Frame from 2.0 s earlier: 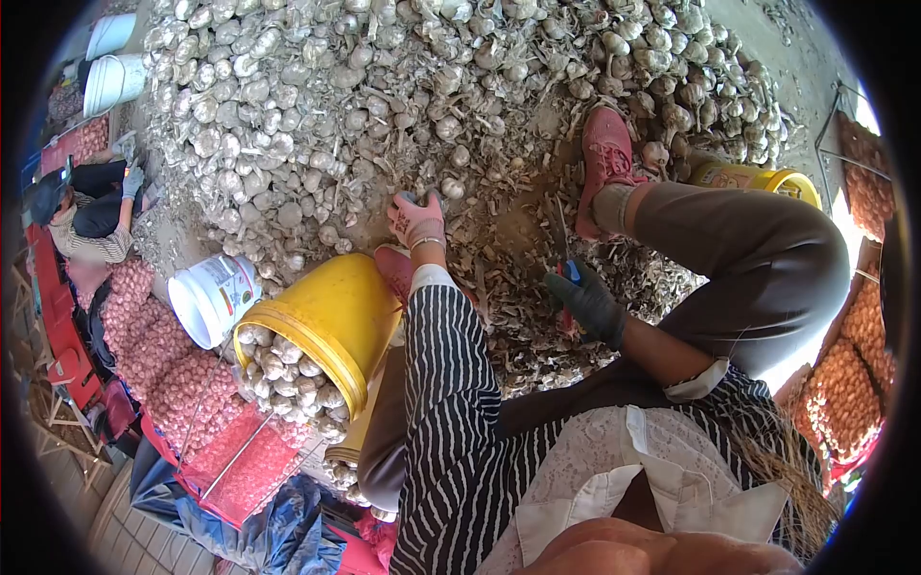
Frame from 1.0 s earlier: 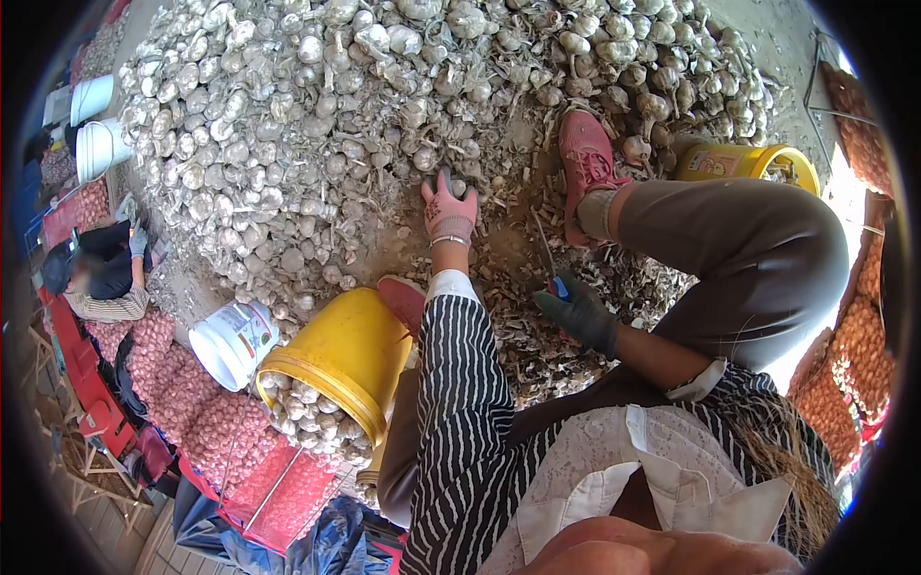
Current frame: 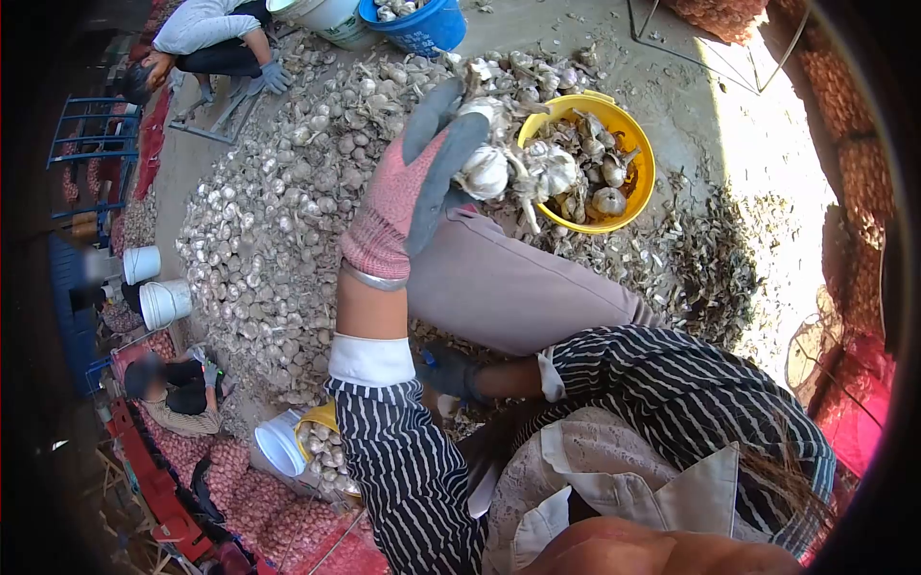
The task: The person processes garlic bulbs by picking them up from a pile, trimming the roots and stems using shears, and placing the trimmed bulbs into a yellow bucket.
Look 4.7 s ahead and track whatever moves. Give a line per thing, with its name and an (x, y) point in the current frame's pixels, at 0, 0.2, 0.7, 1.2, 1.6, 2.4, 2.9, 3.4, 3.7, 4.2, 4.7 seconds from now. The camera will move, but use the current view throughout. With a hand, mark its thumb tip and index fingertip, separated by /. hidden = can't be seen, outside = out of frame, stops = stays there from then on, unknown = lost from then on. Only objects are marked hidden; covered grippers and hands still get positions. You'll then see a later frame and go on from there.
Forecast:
blue-handled shears: (427, 358) (432, 354) (444, 308) (448, 312) (447, 310) (448, 303) (447, 305) (447, 308) (446, 306) (440, 334) (432, 370)
handful of garlic bulbs: (504, 167) (545, 164) hidden hidden hidden hidden hidden hidden hidden hidden hidden
handful of garlic scraps: hidden hidden hidden hidden (398, 279) (389, 263) (425, 287) (421, 272) (422, 277) (339, 249) (567, 154)
left hand: (472, 139)/(459, 91) (370, 144)/(400, 109) (391, 269)/(392, 267) (408, 267)/(383, 251) (402, 268)/(386, 268) (393, 263)/(380, 260) (433, 285)/(415, 279) (428, 268)/(407, 262) (428, 273)/(412, 268) (319, 244)/(322, 234) (454, 132)/(462, 101)
right hand: (416, 367)/(420, 359) (417, 364)/(426, 365) (430, 322)/(433, 319) (436, 328)/(443, 327) (436, 329)/(445, 326) (435, 322)/(441, 316) (436, 326)/(439, 316) (436, 329)/(442, 319) (434, 323)/(440, 317) (425, 352)/(434, 349) (425, 378)/(431, 373)

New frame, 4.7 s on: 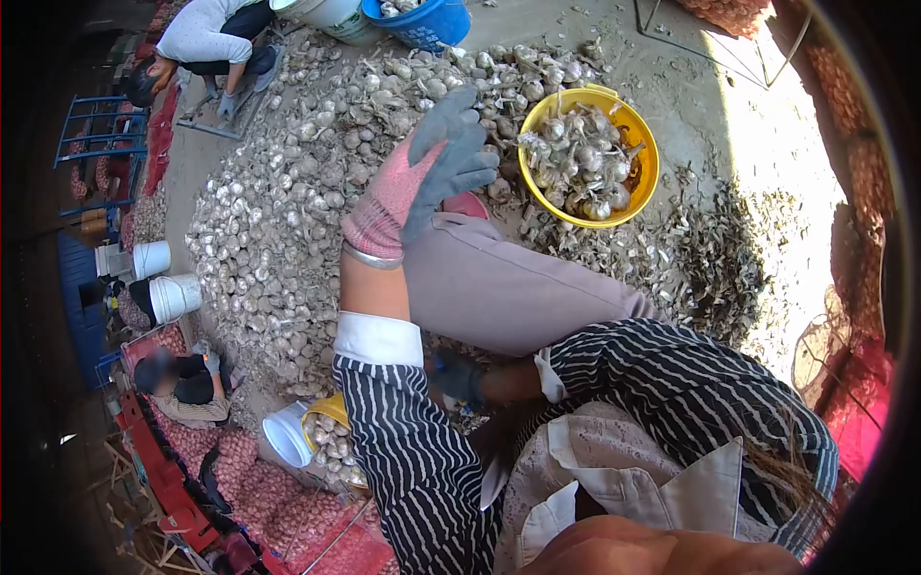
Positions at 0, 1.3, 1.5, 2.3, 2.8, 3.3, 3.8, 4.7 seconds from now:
blue-handled shears: (436, 362) (461, 301) (454, 301) (451, 299) (419, 336) (441, 358) (446, 353) (453, 362)
garlic bulb: hidden hidden hidden (400, 263) (383, 345) (417, 370) (432, 354) (433, 367)
left hand: (449, 126)/(460, 95) (392, 269)/(370, 265) (391, 269)/(374, 271) (413, 277)/(391, 269) (370, 357)/(375, 339) (425, 368)/(400, 370) (441, 351)/(409, 353) (445, 369)/(405, 375)
right hand: (429, 371)/(435, 365) (448, 319)/(454, 313) (441, 317)/(447, 314) (443, 320)/(450, 320) (439, 351)/(430, 324) (465, 364)/(453, 344) (455, 372)/(457, 355) (477, 364)/(471, 346)

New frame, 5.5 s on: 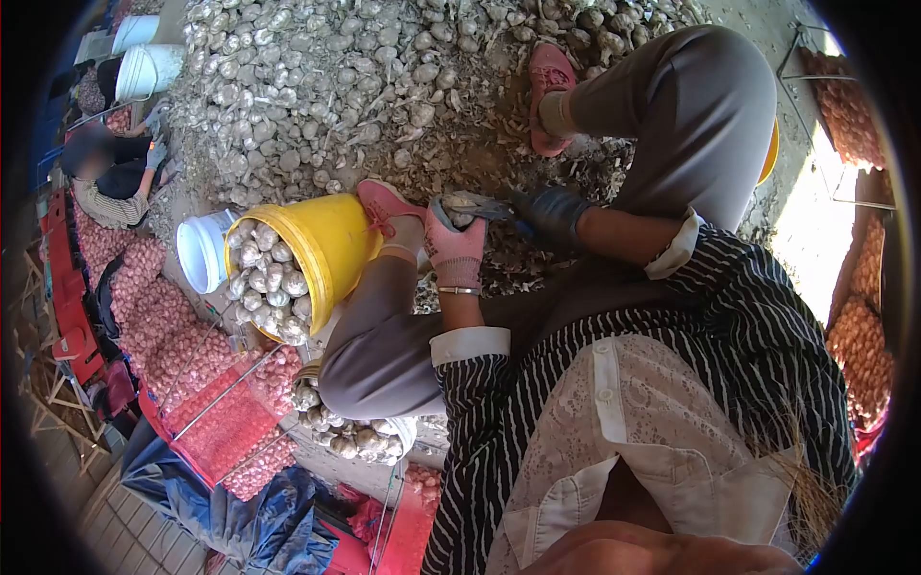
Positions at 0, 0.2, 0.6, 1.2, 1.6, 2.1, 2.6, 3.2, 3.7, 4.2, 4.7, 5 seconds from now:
blue-handled shears: (494, 210) (511, 207) (506, 170) (492, 160) (486, 164) (479, 179) (494, 222) (495, 173) (506, 222) (482, 230) (455, 215) (417, 181)
garlic bulb: (459, 210) (475, 210) (341, 242) (336, 285) hidden hidden hidden hidden hidden hidden hidden hidden
garlic bulb: hidden hidden hidden (400, 157) (404, 167) (435, 185) (453, 231) (447, 217) (449, 225) (427, 238) (420, 252) (401, 290)
left hand: (480, 212)/(447, 197) (492, 217)/(458, 198) (353, 249)/(341, 228) (408, 158)/(383, 155) (409, 151)/(405, 155) (445, 188)/(430, 173) (484, 237)/(466, 213) (469, 223)/(446, 197) (462, 226)/(449, 205) (445, 239)/(435, 223) (438, 262)/(427, 234) (425, 298)/(421, 265)
right hand: (527, 230)/(522, 202) (531, 213)/(530, 199) (514, 204)/(525, 196) (481, 184)/(494, 186) (480, 190)/(493, 177) (512, 190)/(500, 148) (534, 226)/(521, 199) (521, 187)/(516, 167) (552, 221)/(534, 185) (526, 229)/(512, 205) (506, 206)/(486, 187) (462, 190)/(444, 163)

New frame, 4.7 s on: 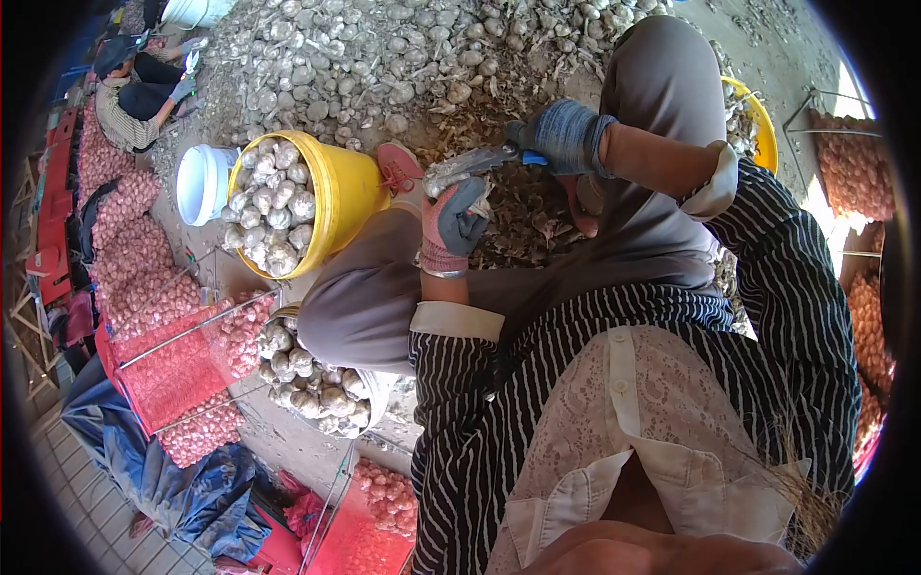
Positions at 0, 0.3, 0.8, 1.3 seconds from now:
blue-handled shears: (492, 157) (468, 114) (425, 138) (583, 100)
garlic bulb: (449, 187) (438, 193) (395, 209) (412, 66)
left hand: (466, 198)/(458, 173) (463, 203)/(464, 174) (429, 209)/(396, 182) (361, 70)/(403, 23)
right hand: (541, 157)/(526, 138) (507, 130)/(496, 104) (465, 169)/(455, 138) (584, 148)/(582, 117)

